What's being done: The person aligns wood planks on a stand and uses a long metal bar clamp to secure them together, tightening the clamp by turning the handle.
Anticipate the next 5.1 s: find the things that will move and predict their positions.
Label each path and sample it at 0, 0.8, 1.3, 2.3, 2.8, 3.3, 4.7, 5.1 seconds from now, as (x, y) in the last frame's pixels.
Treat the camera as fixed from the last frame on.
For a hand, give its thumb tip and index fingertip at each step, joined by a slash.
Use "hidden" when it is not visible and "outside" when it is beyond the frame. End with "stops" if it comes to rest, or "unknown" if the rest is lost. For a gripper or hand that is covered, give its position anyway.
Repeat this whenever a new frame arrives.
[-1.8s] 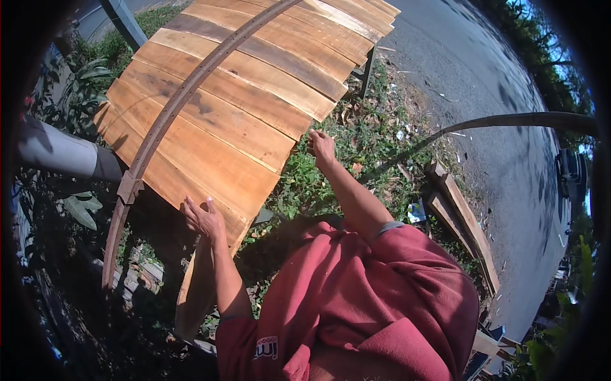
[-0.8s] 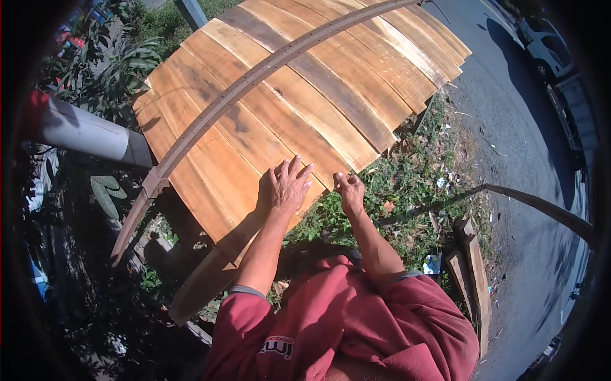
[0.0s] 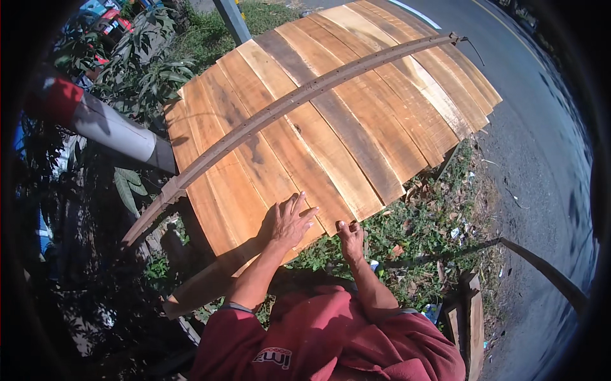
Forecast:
right hand: (342, 221)/(346, 228) (343, 224)/(344, 223) (343, 227)/(344, 228) (292, 258)/(292, 255) (291, 259)/(294, 256) (288, 257)/(293, 255) (252, 276)/(268, 262) (252, 275)/(267, 262)

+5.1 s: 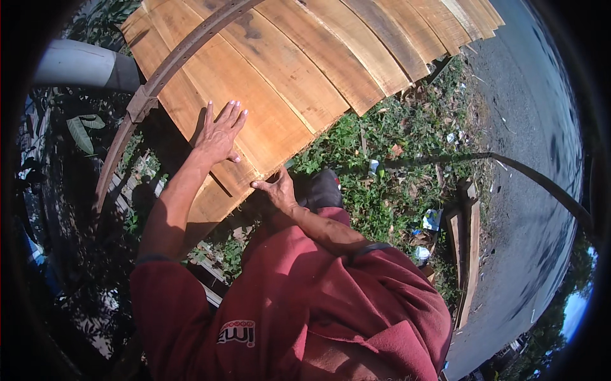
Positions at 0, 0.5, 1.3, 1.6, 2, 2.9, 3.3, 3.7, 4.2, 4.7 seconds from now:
right hand: (253, 184)/(268, 165) (254, 181)/(266, 163) (265, 187)/(271, 166) (325, 184)/(326, 177) (377, 165)/(376, 163) (447, 111)/(444, 114) (420, 93)/(412, 97) (416, 81)/(410, 85) (426, 67)/(418, 73) (416, 59)/(413, 67)

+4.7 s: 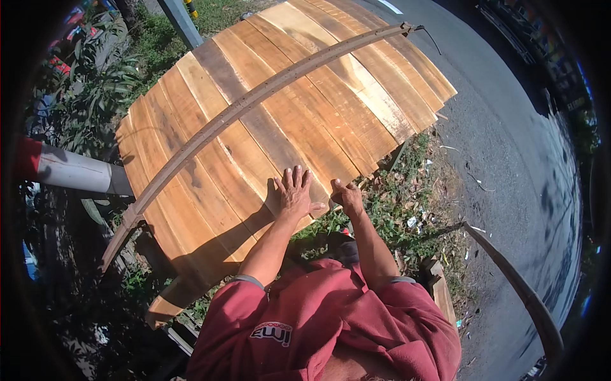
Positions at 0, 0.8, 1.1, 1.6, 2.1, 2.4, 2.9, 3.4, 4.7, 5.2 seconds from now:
left hand: (321, 206)/(304, 171) (320, 207)/(309, 172) (321, 206)/(311, 171) (317, 205)/(308, 170) (315, 204)/(308, 170) (314, 206)/(306, 171) (299, 209)/(294, 174) (319, 222)/(309, 194) (389, 137)/(377, 116) unknown
right hand: (335, 181)/(335, 187) (334, 182)/(339, 196) (337, 184)/(336, 186) (359, 216)/(356, 218) (360, 282)/(363, 283) (381, 288)/(382, 288) (366, 322)/(365, 322) (460, 209)/(456, 209) (350, 237)/(347, 241) (334, 239)/(333, 241)

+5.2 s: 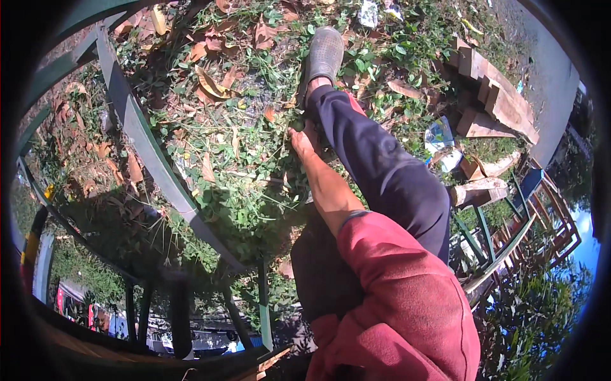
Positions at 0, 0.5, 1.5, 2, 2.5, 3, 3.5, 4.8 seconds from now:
small yellow-green tape measure: hidden (287, 201) (325, 175) (325, 177) hidden hidden hidden hidden
right hand: (285, 136)/(288, 133) (302, 204)/(277, 167) (332, 181)/(335, 173) (328, 186)/(328, 175) (326, 128)/(331, 116) (310, 118)/(307, 98) unknown

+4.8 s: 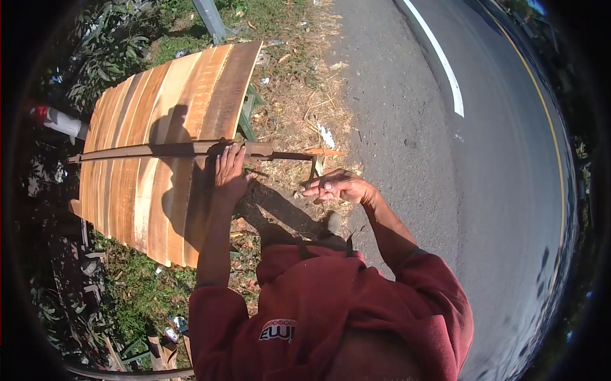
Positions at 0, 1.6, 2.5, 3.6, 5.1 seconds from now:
metal crank handle of the bar clamp: (313, 170) (319, 189) (320, 194) (327, 178) (322, 138)
left hand: (250, 170)/(245, 148) (256, 171)/(255, 148) stops
right hand: (325, 187)/(315, 189) (319, 205)/(302, 200) (319, 208)/(307, 209) (334, 193)/(310, 187) (338, 149)/(317, 133)

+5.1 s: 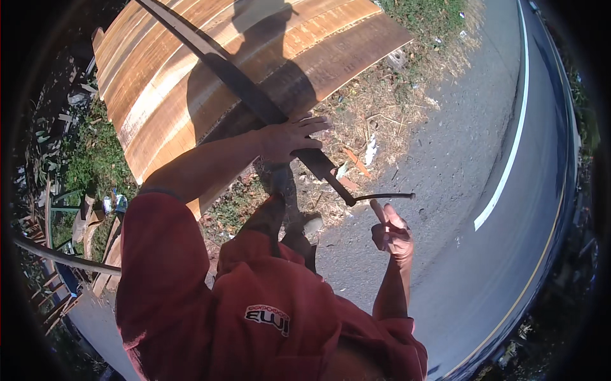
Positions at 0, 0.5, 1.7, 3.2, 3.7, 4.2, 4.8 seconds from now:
metal crank handle of the bar clamp: (380, 196) (379, 180) (359, 224) (335, 215) (373, 189) (360, 182) (374, 151)
left hand: (295, 161)/(319, 147) (272, 157)/(301, 114) (272, 155)/(301, 116) (274, 154)/(307, 115) (274, 149)/(301, 117) (280, 152)/(300, 117) (242, 280)/(233, 282)
right hand: (385, 237)/(385, 204) (382, 207)/(379, 177) (356, 248)/(342, 223) (328, 238)/(321, 221) (389, 171)/(374, 173) (386, 173)/(370, 172) (365, 222)/(364, 221)

